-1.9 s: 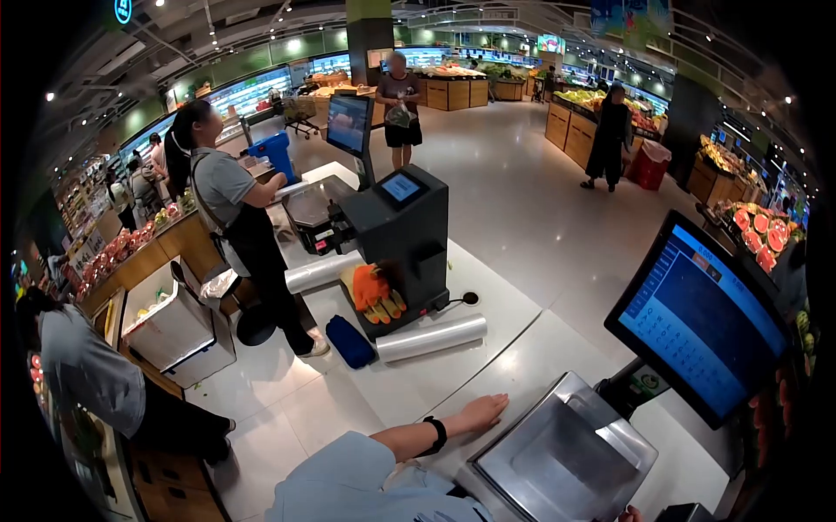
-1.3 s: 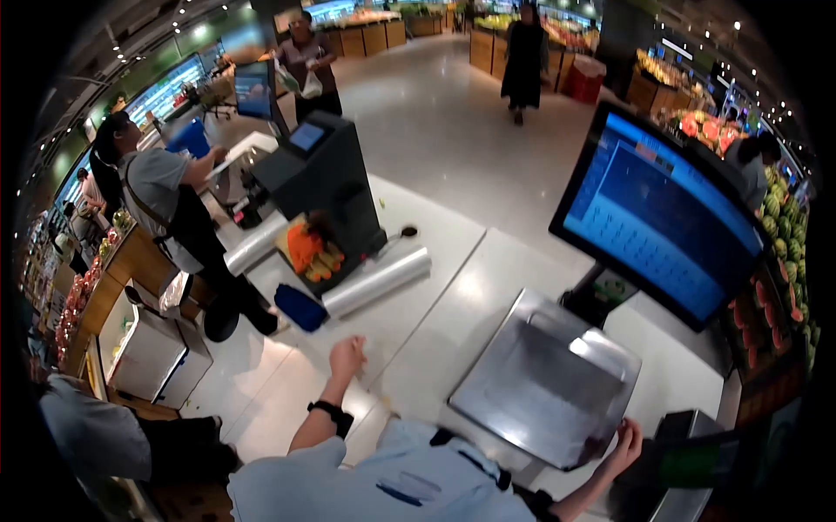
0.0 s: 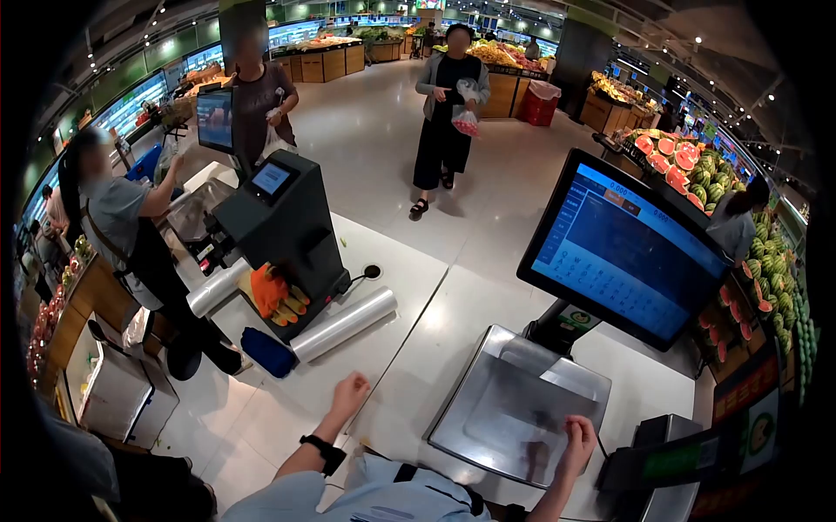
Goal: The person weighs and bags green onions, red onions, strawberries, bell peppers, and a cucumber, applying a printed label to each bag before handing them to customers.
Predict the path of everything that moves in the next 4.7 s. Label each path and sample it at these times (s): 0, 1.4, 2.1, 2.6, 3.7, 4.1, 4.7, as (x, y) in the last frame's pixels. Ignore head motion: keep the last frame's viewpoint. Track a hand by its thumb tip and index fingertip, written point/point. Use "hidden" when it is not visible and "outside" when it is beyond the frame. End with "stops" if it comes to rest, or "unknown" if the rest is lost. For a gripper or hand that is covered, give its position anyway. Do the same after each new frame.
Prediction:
clear plastic bag of red fruit: (465, 117) (410, 290) (526, 407) stops
left hand: (366, 382)/(364, 379) (425, 269)/(422, 256) (515, 361)/(527, 366) (490, 384)/(497, 375) (456, 375)/(462, 379) (415, 360)/(417, 360) (389, 331)/(386, 329)
right hand: (575, 418)/(569, 416) (442, 320)/(442, 321) (564, 397)/(562, 386) (565, 396)/(574, 388) (624, 452)/(623, 445) (615, 454)/(615, 447) (612, 451)/(613, 445)

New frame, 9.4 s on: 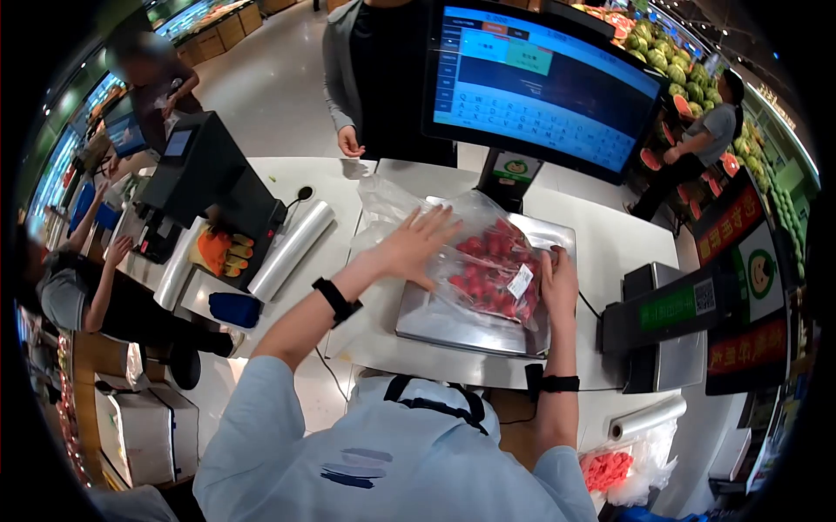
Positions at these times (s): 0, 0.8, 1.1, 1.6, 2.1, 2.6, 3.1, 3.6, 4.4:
clear plastic bag of red fruit: (490, 266) (384, 278) (313, 291) (258, 297) (208, 312) (197, 285) (215, 276) (328, 191) (306, 87)
left hand: (438, 282)/(463, 217) (189, 161)/(201, 119) (242, 245)/(251, 223) (210, 261)/(207, 258) (144, 264)/(134, 263) (138, 215)/(136, 225) (140, 207)/(131, 219) (287, 103)/(269, 110) (335, 300)/(339, 307)
right hand: (540, 252)/(553, 248) (345, 221)/(346, 234) (253, 252)/(255, 261) (254, 272)/(252, 216) (173, 283)/(177, 291) (164, 244)/(169, 258) (177, 245)/(181, 256) (322, 213)/(346, 177) (500, 286)/(521, 304)

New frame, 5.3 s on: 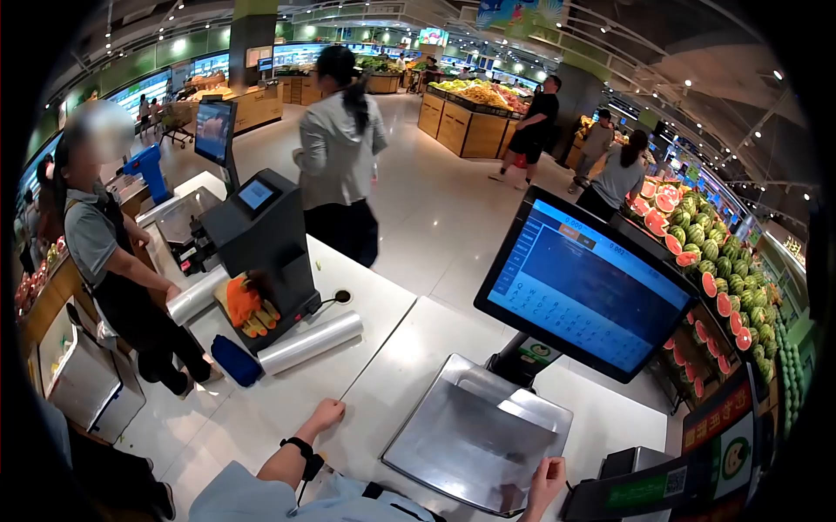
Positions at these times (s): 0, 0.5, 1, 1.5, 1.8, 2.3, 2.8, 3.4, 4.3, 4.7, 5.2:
right hand: (546, 456)/(544, 464) (542, 460)/(540, 466) (550, 464)/(545, 460) (546, 479)/(537, 478) (552, 467)/(549, 464) (554, 463)/(551, 469) (553, 467)/(549, 471) (546, 473)/(546, 475) (537, 476)/(535, 478) (545, 476)/(544, 478) (544, 471)/(539, 468)

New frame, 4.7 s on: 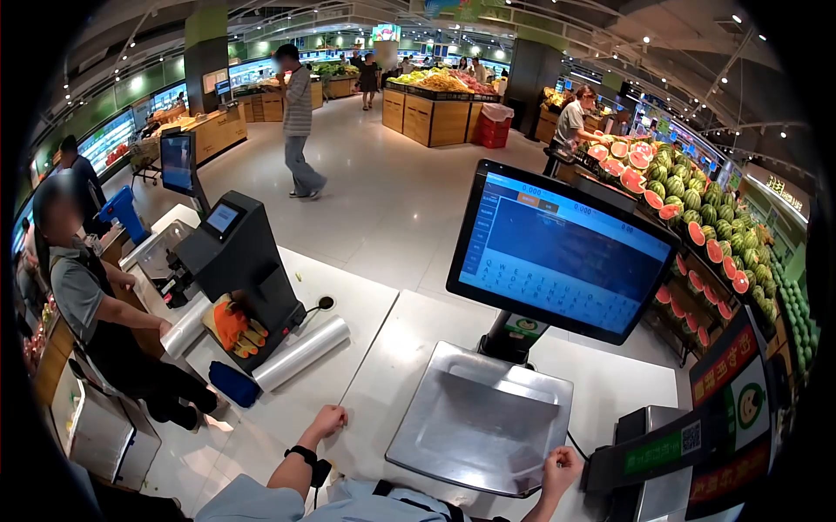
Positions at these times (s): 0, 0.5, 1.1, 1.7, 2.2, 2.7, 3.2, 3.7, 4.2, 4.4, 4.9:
left hand: (341, 409)/(344, 419) (341, 409)/(345, 419) (342, 407)/(344, 418) (411, 455)/(418, 448) (411, 446)/(423, 455) (342, 406)/(344, 416) stops
right hand: (553, 451)/(553, 453) (551, 446)/(546, 443) (522, 507)/(519, 498) (433, 462)/(430, 449) (455, 466)/(460, 450) outside/(437, 521) outside (567, 513)/outside outside outside outside/(460, 521)

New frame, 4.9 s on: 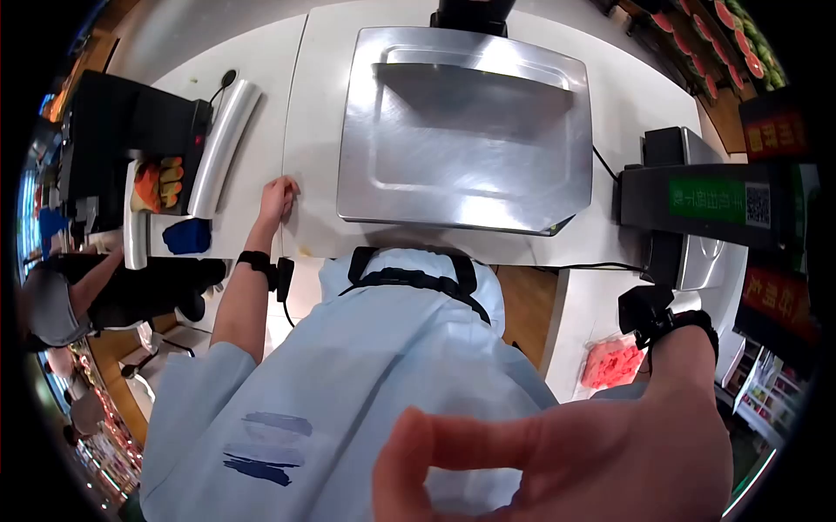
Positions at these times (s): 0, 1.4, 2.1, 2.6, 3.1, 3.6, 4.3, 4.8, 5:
left hand: (287, 176)/(295, 188) (295, 178)/(304, 189) (295, 178)/(303, 191) (287, 163)/(321, 161) (249, 258)/(284, 231) (279, 244)/(300, 189) (252, 249)/(261, 182) (278, 235)/(291, 170) (266, 229)/(277, 187)
right hand: (442, 461)/(406, 445) (486, 182)/(463, 149) (402, 175)/(374, 164) (291, 215)/(275, 217) (286, 261)/(276, 252) (305, 248)/(278, 227) (278, 233)/(234, 223) (294, 222)/(290, 217) (319, 219)/(304, 208)

